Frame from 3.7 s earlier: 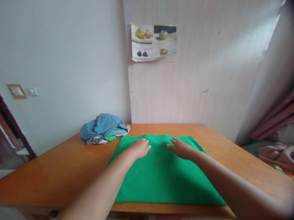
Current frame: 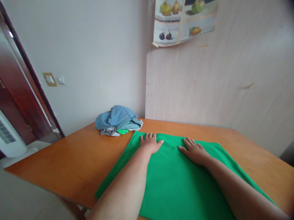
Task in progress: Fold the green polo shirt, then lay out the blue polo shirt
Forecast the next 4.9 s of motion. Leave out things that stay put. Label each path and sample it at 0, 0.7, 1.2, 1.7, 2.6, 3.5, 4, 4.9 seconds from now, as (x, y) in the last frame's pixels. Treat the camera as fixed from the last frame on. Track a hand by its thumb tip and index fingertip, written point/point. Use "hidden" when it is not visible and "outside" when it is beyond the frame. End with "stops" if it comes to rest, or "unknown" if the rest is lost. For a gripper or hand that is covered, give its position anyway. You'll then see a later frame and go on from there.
left hand: (163, 140)/(155, 135) (153, 138)/(142, 133) (152, 137)/(140, 132) (164, 138)/(159, 134) (172, 145)/(160, 134) (173, 145)/(161, 134) (170, 145)/(160, 135) (140, 140)/(134, 134)
right hand: (180, 148)/(183, 140) (179, 148)/(183, 140) (179, 148)/(183, 140) (178, 147)/(183, 139) (179, 146)/(185, 138) (195, 141)/(203, 138) (186, 146)/(192, 141) (186, 146)/(192, 140)

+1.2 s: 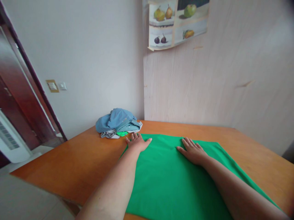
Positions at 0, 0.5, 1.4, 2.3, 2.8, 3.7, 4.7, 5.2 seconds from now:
left hand: (151, 138)/(139, 134) (162, 139)/(158, 135) (171, 146)/(159, 135) (171, 146)/(160, 135) (168, 146)/(159, 136) (139, 141)/(134, 136) (136, 167)/(133, 152) (135, 167)/(133, 153)
right hand: (178, 148)/(182, 140) (177, 147)/(182, 139) (177, 146)/(183, 139) (194, 141)/(202, 138) (185, 146)/(192, 140) (185, 146)/(192, 140) (214, 169)/(219, 159) (236, 181)/(237, 167)

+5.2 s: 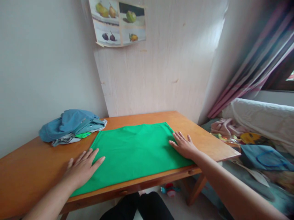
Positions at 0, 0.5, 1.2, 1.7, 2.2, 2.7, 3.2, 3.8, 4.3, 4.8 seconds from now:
green polo shirt: (133, 151) (133, 151) (133, 151) (128, 152) (146, 150) (140, 145) (138, 133) (131, 119) (140, 146) (138, 148)
left hand: (102, 160)/(99, 150) (101, 159)/(98, 150) (191, 183)/(183, 158) (183, 134)/(180, 140) (147, 87)/(146, 85) (124, 81)/(121, 77) (82, 84)/(83, 86) (80, 117)/(79, 117) (89, 167)/(83, 164) unknown
right hand: (170, 141)/(172, 133) (188, 141)/(187, 137) (197, 169)/(189, 163) (184, 172)/(182, 162) unknown

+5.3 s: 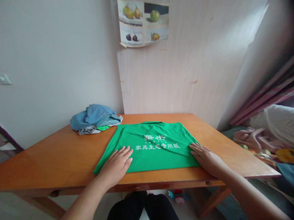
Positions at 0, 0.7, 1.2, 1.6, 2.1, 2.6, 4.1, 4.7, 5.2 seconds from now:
left hand: (132, 159)/(134, 151) (148, 142)/(147, 143) (145, 144)/(144, 143) (146, 145)/(140, 136) (146, 145)/(136, 135) (145, 144)/(135, 135) (145, 144)/(133, 134) (145, 144)/(133, 134) (151, 147)/(152, 142)
right hand: (192, 152)/(188, 146) (166, 139)/(164, 135) (159, 139)/(161, 134) (156, 137)/(159, 131) (148, 134)/(151, 128) (138, 131)/(139, 127) (157, 127)/(159, 125) (164, 129)/(167, 126) (165, 135)/(167, 130)

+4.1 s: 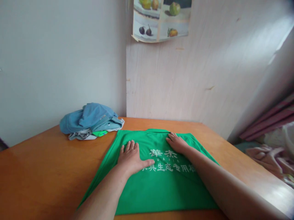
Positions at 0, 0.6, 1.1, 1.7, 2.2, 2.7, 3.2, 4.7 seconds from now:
left hand: (153, 161)/(136, 143) (152, 160)/(136, 143) (162, 168)/(163, 159) (169, 184)/(167, 182) (176, 197)/(178, 192) (179, 199)/(171, 201) (163, 185)/(158, 164) (161, 191)/(153, 166)
right hand: (166, 138)/(167, 135) (174, 141)/(176, 136) (176, 150)/(177, 142) (177, 150)/(178, 142) (176, 150)/(178, 142) (177, 150)/(177, 141) (183, 167)/(182, 153) (199, 170)/(198, 158)

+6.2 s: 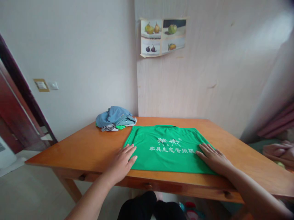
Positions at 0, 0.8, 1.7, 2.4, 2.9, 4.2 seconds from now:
left hand: (135, 157)/(136, 149) (142, 151)/(142, 144) (161, 143)/(158, 138) (161, 139)/(154, 132) (160, 137)/(152, 131) unknown
right hand: (198, 155)/(197, 149) (189, 147)/(193, 140) (170, 142)/(172, 136) (163, 139)/(165, 134) (166, 138)/(169, 133) (181, 135)/(188, 132)

